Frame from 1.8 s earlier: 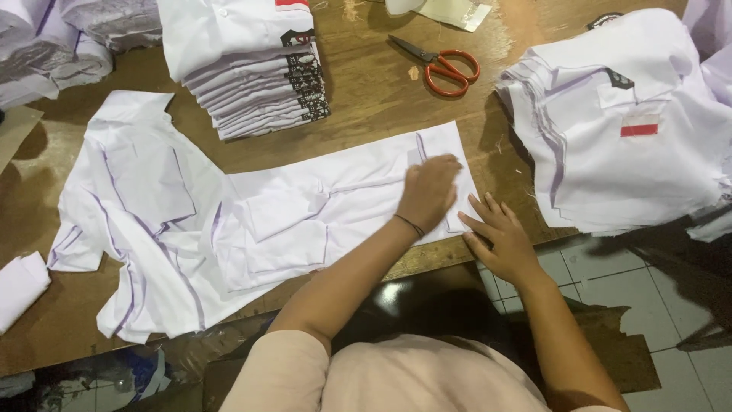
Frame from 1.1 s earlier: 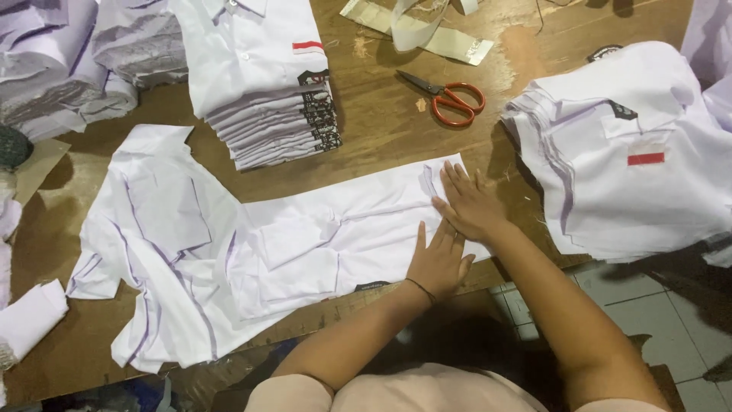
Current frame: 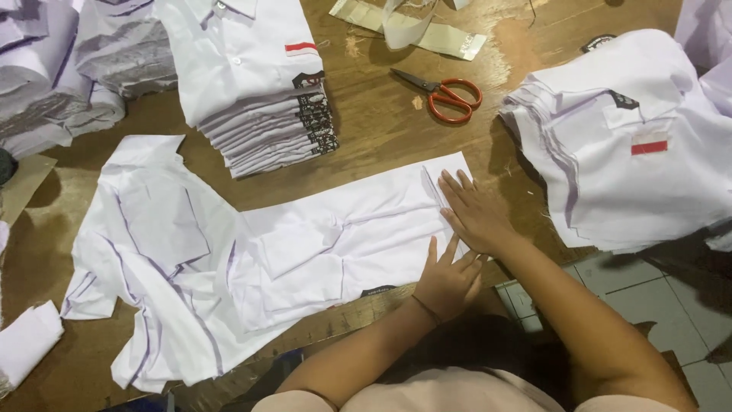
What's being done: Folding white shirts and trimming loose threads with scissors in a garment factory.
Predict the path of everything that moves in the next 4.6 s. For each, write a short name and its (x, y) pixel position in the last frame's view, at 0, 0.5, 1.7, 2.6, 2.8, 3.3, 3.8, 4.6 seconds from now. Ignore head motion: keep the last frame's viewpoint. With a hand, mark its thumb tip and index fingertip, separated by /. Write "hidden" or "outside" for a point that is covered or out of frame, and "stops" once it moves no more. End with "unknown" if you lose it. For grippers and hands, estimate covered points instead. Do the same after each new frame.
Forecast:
left hand: (480, 271)/(481, 262) (478, 278)/(485, 258) (336, 245)/(331, 225) (318, 247)/(324, 224) (318, 249)/(323, 225) (319, 253)/(322, 225) (322, 256)/(312, 221) (335, 251)/(343, 229)
right hand: (442, 210)/(437, 182) (421, 184)/(426, 158) (420, 212)/(426, 183) (326, 242)/(333, 236) (335, 239)/(342, 240) (338, 254)/(327, 246) (331, 251)/(329, 249) (535, 213)/(555, 191)

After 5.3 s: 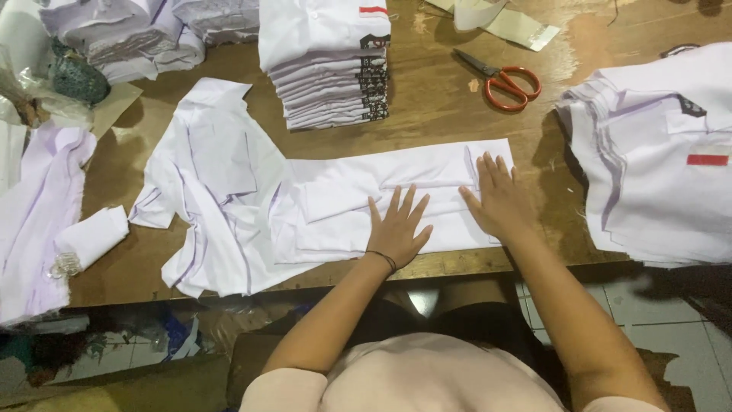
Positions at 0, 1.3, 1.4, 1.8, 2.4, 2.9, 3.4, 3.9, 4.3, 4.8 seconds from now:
white collared shirt with flag patch: (395, 205) (396, 204) (393, 204) (393, 204) (394, 204) (395, 204) (375, 205) (368, 202) (362, 195) (332, 198)
left hand: (430, 227)/(428, 197) (496, 263)/(503, 247) (495, 260)/(502, 246) (495, 258)/(497, 247) (491, 258)/(497, 246) (486, 252)/(494, 242) (453, 186)/(458, 176) (410, 178)/(416, 173) (337, 182)/(341, 174) (290, 203)/(295, 197)
right hand: (459, 187)/(479, 163) (464, 161)/(475, 142) (467, 169)/(474, 147) (460, 182)/(463, 160) (489, 162)/(487, 152) (499, 198)/(522, 203) (455, 195)/(463, 186) (417, 220)/(419, 191) (415, 237)/(414, 219) (346, 271)/(372, 216)

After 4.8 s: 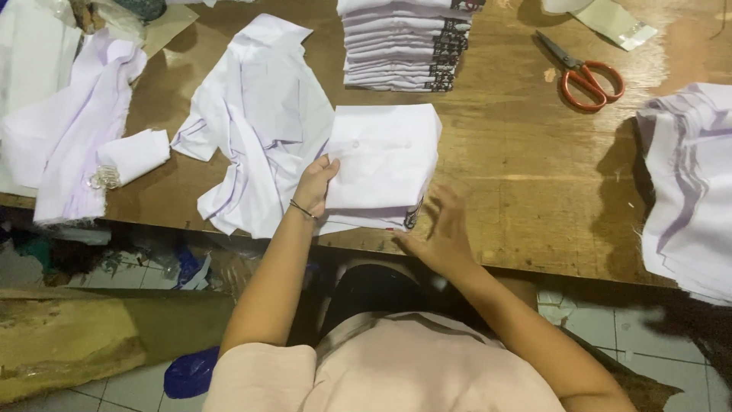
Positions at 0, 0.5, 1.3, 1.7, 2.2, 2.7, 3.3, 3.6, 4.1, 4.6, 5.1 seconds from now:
left hand: (338, 160)/(342, 155) (332, 165)/(328, 159) (328, 171)/(324, 153) (398, 181)/(385, 152) (410, 205)/(407, 168) (410, 212)/(412, 175) (412, 217)/(413, 177) (437, 199)/(434, 168) (445, 210)/(440, 175) (376, 164)/(360, 138) (333, 168)/(337, 160)
right hand: (391, 238)/(431, 188) (401, 214)/(400, 187) (427, 227)/(420, 212) (422, 236)/(415, 221) (429, 221)/(427, 216) (416, 108)/(418, 121) (429, 125)/(436, 123) (430, 133)/(443, 119) (432, 132)/(439, 120) (386, 205)/(392, 175) (390, 231)/(393, 197)

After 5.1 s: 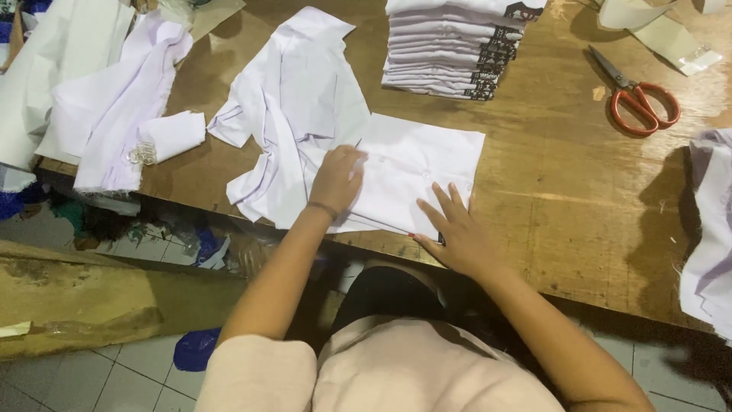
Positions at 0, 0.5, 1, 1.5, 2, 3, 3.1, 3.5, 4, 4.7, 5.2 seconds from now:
white collared shirt with flag patch: (412, 176) (407, 175) (406, 177) (415, 181) (440, 163) (488, 208) stops
left hand: (360, 168)/(366, 160) (340, 202)/(337, 202) (340, 200)/(331, 201) (368, 182)/(357, 179) (362, 178)/(351, 167) (441, 173)/(427, 146) (442, 164)/(430, 143) (442, 153)/(440, 147) (450, 148)/(439, 155) (451, 144)/(446, 135) (447, 141)/(448, 128)
right hand: (412, 237)/(419, 204) (422, 241)/(412, 220) (422, 241)/(412, 226) (380, 217)/(385, 173) (476, 171)/(475, 146) (553, 182)/(567, 171) (555, 192)/(568, 180) (546, 207)/(555, 192) (545, 207)/(551, 194) stops

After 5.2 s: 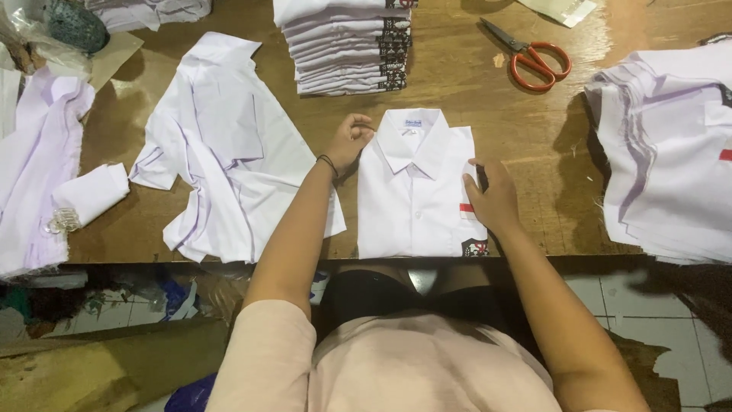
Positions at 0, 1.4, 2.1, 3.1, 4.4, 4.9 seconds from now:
left hand: (371, 134)/(369, 121) (367, 146)/(362, 144) (458, 238)/(454, 201) (454, 241)/(461, 213) (360, 143)/(354, 135) (366, 140)/(364, 138)
right hand: (468, 176)/(470, 163) (469, 176)/(469, 163) (472, 143)/(474, 134) (462, 125)/(463, 133) (465, 142)/(472, 138) (466, 144)/(472, 138)

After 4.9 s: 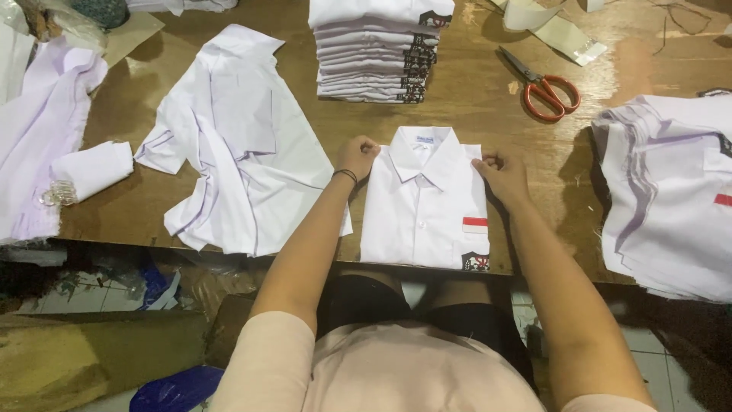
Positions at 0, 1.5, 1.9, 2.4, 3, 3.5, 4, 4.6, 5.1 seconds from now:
white collared shirt with flag patch: (426, 201) (427, 196) (437, 168) (436, 164) stops
left hand: (378, 148)/(376, 146) (385, 172)/(389, 152) (419, 157)/(416, 129) (432, 175)/(433, 152) (462, 162)/(464, 147) (432, 134)/(436, 131) (438, 136)/(432, 107) stops
right hand: (475, 162)/(481, 158) (477, 198)/(482, 169) (465, 171)/(475, 154) (437, 190)/(448, 165) (478, 136)/(474, 129) (442, 122)/(440, 126) (443, 122)/(447, 129) (445, 101)/(456, 103) (442, 111)/(451, 114)

